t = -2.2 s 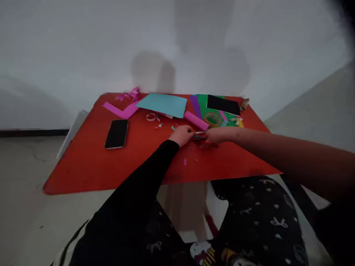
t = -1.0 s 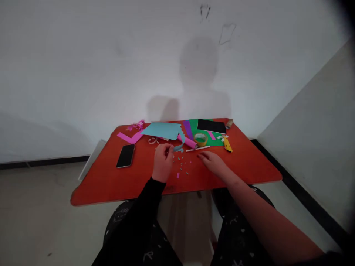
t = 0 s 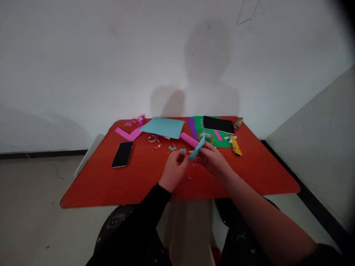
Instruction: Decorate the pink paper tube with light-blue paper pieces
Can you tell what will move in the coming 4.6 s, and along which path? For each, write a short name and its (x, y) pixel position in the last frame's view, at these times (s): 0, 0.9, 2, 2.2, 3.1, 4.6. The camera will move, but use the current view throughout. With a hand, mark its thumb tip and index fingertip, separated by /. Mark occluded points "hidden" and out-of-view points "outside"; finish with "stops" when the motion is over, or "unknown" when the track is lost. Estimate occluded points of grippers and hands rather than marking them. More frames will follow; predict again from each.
long scalloped light-blue paper strip: (199, 147) (189, 152) (189, 156) (190, 156) (183, 157) (196, 154)
narrow scalloped light-blue paper strip: hidden hidden (194, 154) (194, 154) (201, 144) (202, 141)
left hand: (188, 157)/(187, 159) (189, 155)/(188, 156) (190, 154)/(190, 157) (192, 155)/(189, 160) (182, 149)/(181, 157) (197, 163)/(195, 166)
right hand: (197, 149)/(198, 148) (191, 158)/(188, 152) (192, 154)/(194, 158) (193, 153)/(196, 158) (201, 143)/(205, 151) (199, 147)/(203, 152)

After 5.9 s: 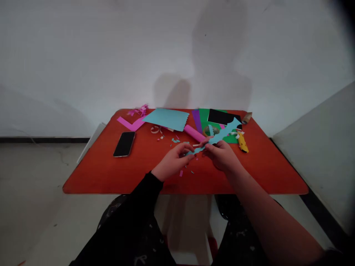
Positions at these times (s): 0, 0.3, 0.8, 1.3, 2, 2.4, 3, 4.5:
long scalloped light-blue paper strip: (214, 140) (213, 140) (198, 155) (200, 160) (192, 147) (193, 147) (191, 147) (190, 147)
left hand: (196, 156)/(194, 152) (195, 155)/(194, 153) (180, 141)/(176, 142) (198, 150)/(193, 149) (190, 146)/(189, 151) (195, 146)/(191, 148) (194, 146)/(189, 149) (195, 146)/(192, 150)
right hand: (205, 145)/(203, 145) (204, 144)/(205, 144) (192, 158)/(190, 154) (194, 147)/(196, 148) (191, 149)/(190, 148) (195, 147)/(195, 149) (195, 147)/(194, 148) (197, 147)/(192, 147)

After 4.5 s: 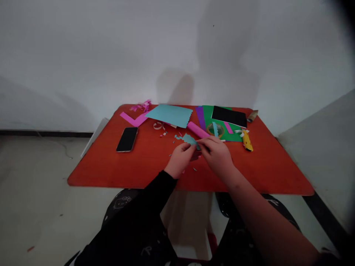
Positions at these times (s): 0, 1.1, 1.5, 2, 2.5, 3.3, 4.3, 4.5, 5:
long scalloped light-blue paper strip: (194, 143) (195, 146) (194, 145) (203, 157) (202, 158) (202, 163) (199, 165) (196, 164) (191, 158)
left hand: (199, 142)/(196, 147) (196, 142)/(195, 146) (194, 141)/(192, 145) (191, 140)/(190, 143) (191, 138)/(189, 142) (198, 143)/(195, 149) (195, 140)/(194, 145) (194, 140)/(193, 144) (191, 139)/(190, 143)
right hand: (201, 144)/(196, 143) (198, 146)/(193, 146) (199, 148)/(193, 142) (195, 152)/(193, 153) (194, 150)/(195, 154) (191, 150)/(193, 156) (192, 149)/(191, 157) (191, 150)/(193, 159) (189, 157)/(189, 162)

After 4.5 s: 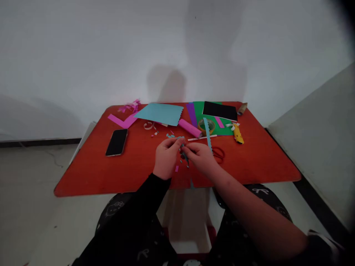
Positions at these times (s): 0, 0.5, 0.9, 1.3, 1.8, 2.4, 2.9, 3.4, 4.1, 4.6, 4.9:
long scalloped light-blue paper strip: (187, 163) (182, 157) (182, 158) (179, 156) (179, 157) (178, 157) (176, 155) (176, 154) (172, 152) (168, 153) (168, 153)
left hand: (183, 138)/(183, 143) (180, 138)/(180, 142) (179, 136)/(178, 141) (175, 134)/(174, 137) (172, 132)/(172, 136) (171, 131)/(171, 135) (166, 128)/(166, 133) (164, 127)/(165, 132) (159, 127)/(161, 129) (155, 125)/(158, 129) (156, 125)/(159, 129)
right hand: (182, 149)/(184, 158) (181, 157)/(180, 161) (180, 156)/(179, 163) (177, 160)/(177, 166) (176, 160)/(175, 164) (175, 158)/(174, 162) (173, 161)/(169, 165) (175, 159)/(173, 168) (174, 163)/(170, 170) (172, 170)/(167, 171) (172, 170)/(166, 174)

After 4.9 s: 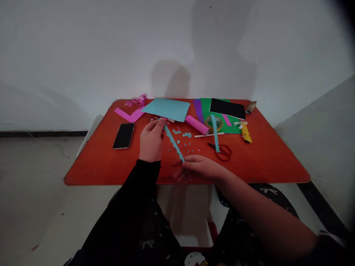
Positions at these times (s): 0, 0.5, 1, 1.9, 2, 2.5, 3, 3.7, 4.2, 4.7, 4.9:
long scalloped light-blue paper strip: (176, 147) (177, 147) (173, 145) (171, 143) (171, 143) (172, 144) (170, 142) (171, 141) (182, 124) (174, 132) (173, 132)
left hand: (165, 118)/(167, 123) (165, 117)/(167, 122) (161, 116)/(163, 121) (156, 114)/(158, 118) (156, 114)/(158, 118) (155, 114)/(158, 118) (155, 115)/(158, 119) (156, 115)/(159, 118) (191, 133)/(191, 130) (192, 137)/(190, 133) (194, 138)/(192, 133)
right hand: (179, 164)/(173, 168) (182, 163)/(175, 169) (178, 167)/(176, 174) (182, 166)/(177, 178) (182, 166)/(180, 180) (180, 168)/(180, 183) (180, 164)/(181, 178) (179, 163)/(181, 176) (191, 149)/(198, 157) (197, 144)/(198, 135) (199, 141)/(198, 138)

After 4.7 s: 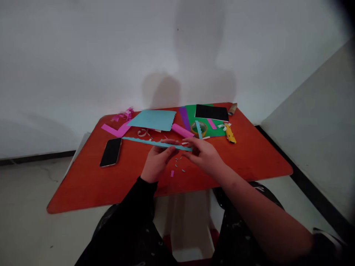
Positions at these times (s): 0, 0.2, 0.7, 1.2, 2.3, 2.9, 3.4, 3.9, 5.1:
long scalloped light-blue paper strip: (158, 144) (157, 144) (156, 147) (153, 147) (150, 148) (148, 152) (148, 151) (148, 151) (156, 141)
left hand: (175, 147)/(174, 143) (176, 149)/(175, 143) (179, 150)/(179, 147) (180, 150)/(180, 149) (177, 147)/(175, 149) (181, 150)/(180, 150) (181, 149)/(179, 151) (181, 150)/(180, 152) (176, 147)/(173, 148)
right hand: (182, 153)/(182, 144) (182, 150)/(183, 146) (182, 150)/(184, 149) (183, 151)/(184, 153) (186, 149)/(185, 148) (183, 151)/(182, 150) (182, 151)/(183, 153) stops

